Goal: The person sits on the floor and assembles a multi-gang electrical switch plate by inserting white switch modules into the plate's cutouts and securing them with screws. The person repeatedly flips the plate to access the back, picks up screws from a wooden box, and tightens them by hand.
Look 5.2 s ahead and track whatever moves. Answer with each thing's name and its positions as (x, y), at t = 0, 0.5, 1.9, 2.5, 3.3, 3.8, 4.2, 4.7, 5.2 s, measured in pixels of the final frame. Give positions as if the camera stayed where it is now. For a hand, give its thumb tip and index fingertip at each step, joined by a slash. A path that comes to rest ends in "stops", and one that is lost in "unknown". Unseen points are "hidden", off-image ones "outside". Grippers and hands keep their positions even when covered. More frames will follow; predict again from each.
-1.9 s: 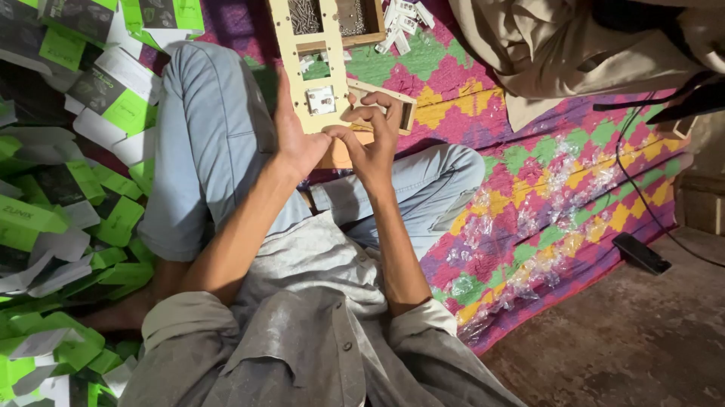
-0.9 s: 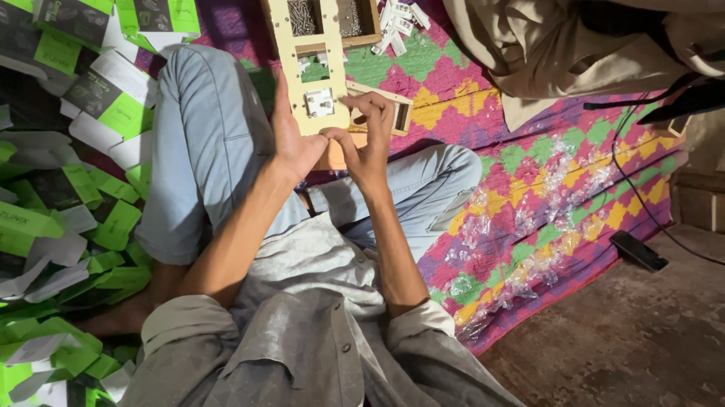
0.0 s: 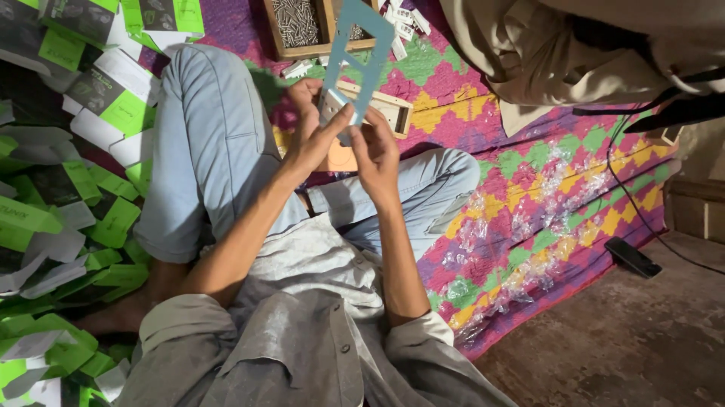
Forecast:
blue and cream switch plate with white socket: (355, 66) (337, 58) (285, 43) (293, 42) (318, 43) (331, 52) (323, 51) (331, 98) (341, 94)
small metal screw: hidden hidden hidden (352, 62) (338, 92) (340, 98) (356, 92) hidden hidden
left hand: (349, 108)/(321, 80) (349, 105)/(341, 82) (317, 94)/(302, 72) (322, 89)/(308, 69) (332, 94)/(321, 71) (335, 103)/(329, 79) (340, 101)/(289, 54) (362, 155)/(371, 106) (351, 119)/(332, 84)
right hand: (350, 130)/(356, 105) (371, 98)/(370, 78) (301, 27)/(305, 27) (353, 61)/(350, 58) (343, 94)/(345, 91) (342, 94)/(354, 94) (360, 94)/(353, 92) (380, 94)/(381, 93) (369, 27)/(366, 30)

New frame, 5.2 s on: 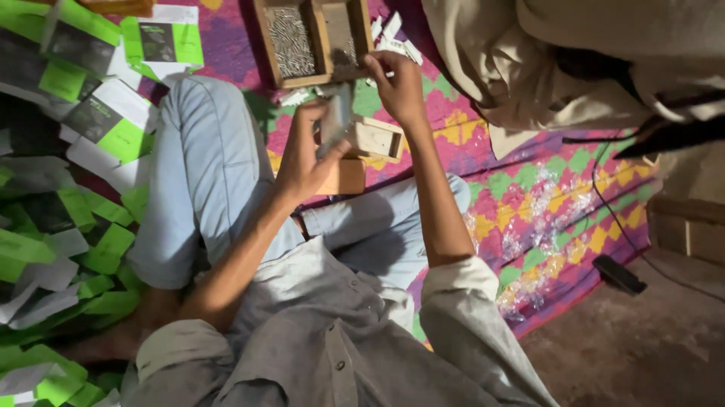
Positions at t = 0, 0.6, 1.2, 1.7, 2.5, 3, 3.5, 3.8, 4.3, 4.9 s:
blue and cream switch plate with white socket: (335, 120) (294, 129) (306, 131) (327, 183) stops
small metal screw: hidden hidden (323, 100) (348, 154) stops
left hand: (345, 143)/(326, 110) (261, 103)/(302, 98) (270, 98)/(315, 95) (299, 147)/(339, 152) (307, 143)/(346, 154) (309, 144)/(346, 154) (309, 144)/(348, 158) (308, 144)/(347, 158) (310, 145)/(349, 159) (303, 144)/(347, 151)
right hand: (363, 55)/(360, 58) (351, 53)/(343, 48) (353, 105)/(357, 107) (356, 167)/(360, 156) (356, 163)/(357, 153) (359, 166)/(361, 152) (354, 162)/(355, 152) (352, 161)/(354, 153) (355, 160)/(360, 154) (351, 166)/(356, 161)

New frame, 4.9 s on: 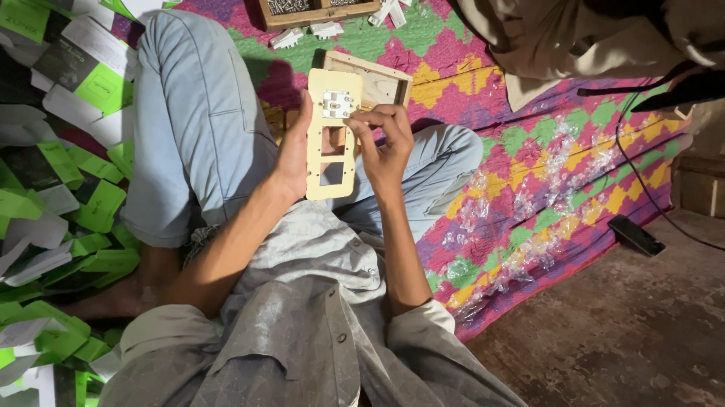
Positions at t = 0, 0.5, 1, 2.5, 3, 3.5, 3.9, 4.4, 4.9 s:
right hand: (353, 120)/(359, 114) (366, 109)/(370, 92) (368, 104)/(370, 97) (358, 113)/(358, 101) stops

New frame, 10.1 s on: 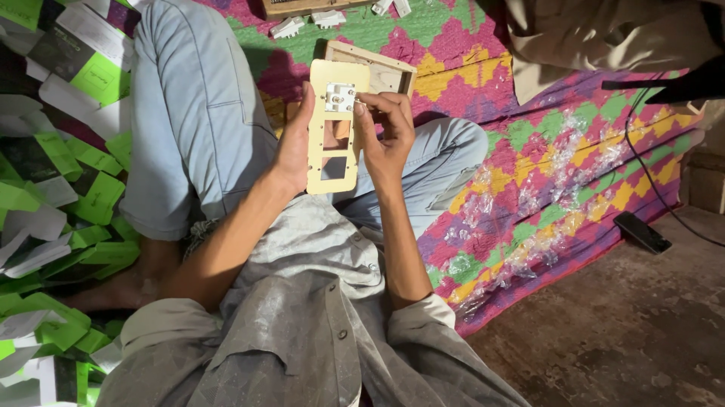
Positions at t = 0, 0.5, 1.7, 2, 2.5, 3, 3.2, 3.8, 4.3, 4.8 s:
blue and cream switch plate with white socket: (336, 129) (336, 124) (318, 118) (317, 117) (320, 118) (327, 121) stops
small metal screw: (358, 99) (357, 95) (335, 84) (332, 82) (338, 85) (346, 89) (347, 90) (348, 91) stops
left hand: (304, 88)/(347, 93) (311, 93)/(346, 93) (286, 82)/(328, 88) (285, 79)/(330, 88) (288, 78)/(338, 92) (301, 81)/(338, 90) (303, 81)/(339, 92) (303, 81)/(340, 88) (306, 84)/(346, 96) (301, 80)/(346, 95)
right hand: (358, 109)/(362, 97) (358, 106)/(365, 85) (373, 124)/(377, 99) (370, 107)/(375, 81) (362, 126)/(370, 115) (366, 118)/(374, 107) (366, 118)/(373, 108) (370, 114)/(377, 103) (362, 109)/(364, 103) (353, 109)/(358, 101)

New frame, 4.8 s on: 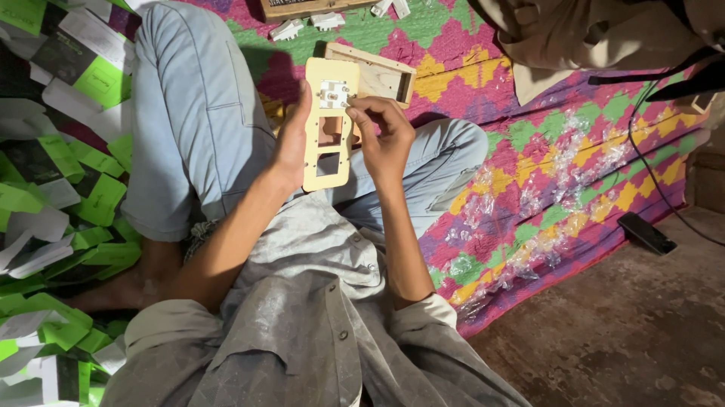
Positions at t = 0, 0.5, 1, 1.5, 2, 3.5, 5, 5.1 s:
blue and cream switch plate with white socket: (330, 125) (298, 105) (277, 93) (289, 97) (294, 97) (321, 115) stops
shallow light wooden box: (369, 75) (369, 75) (367, 69) (375, 49) stops
small metal screw: (350, 97) hidden hidden hidden hidden (340, 85) stops
left hand: (300, 82)/(346, 96) (257, 79)/(298, 73) (241, 76)/(263, 56) (253, 73)/(285, 65) (253, 70)/(296, 64) (289, 73)/(336, 84) stops
right hand: (353, 111)/(357, 103) (402, 116)/(409, 110) (342, 103)/(343, 92) (330, 99)/(331, 93) (334, 93)/(334, 87) (343, 92)/(345, 82) stops

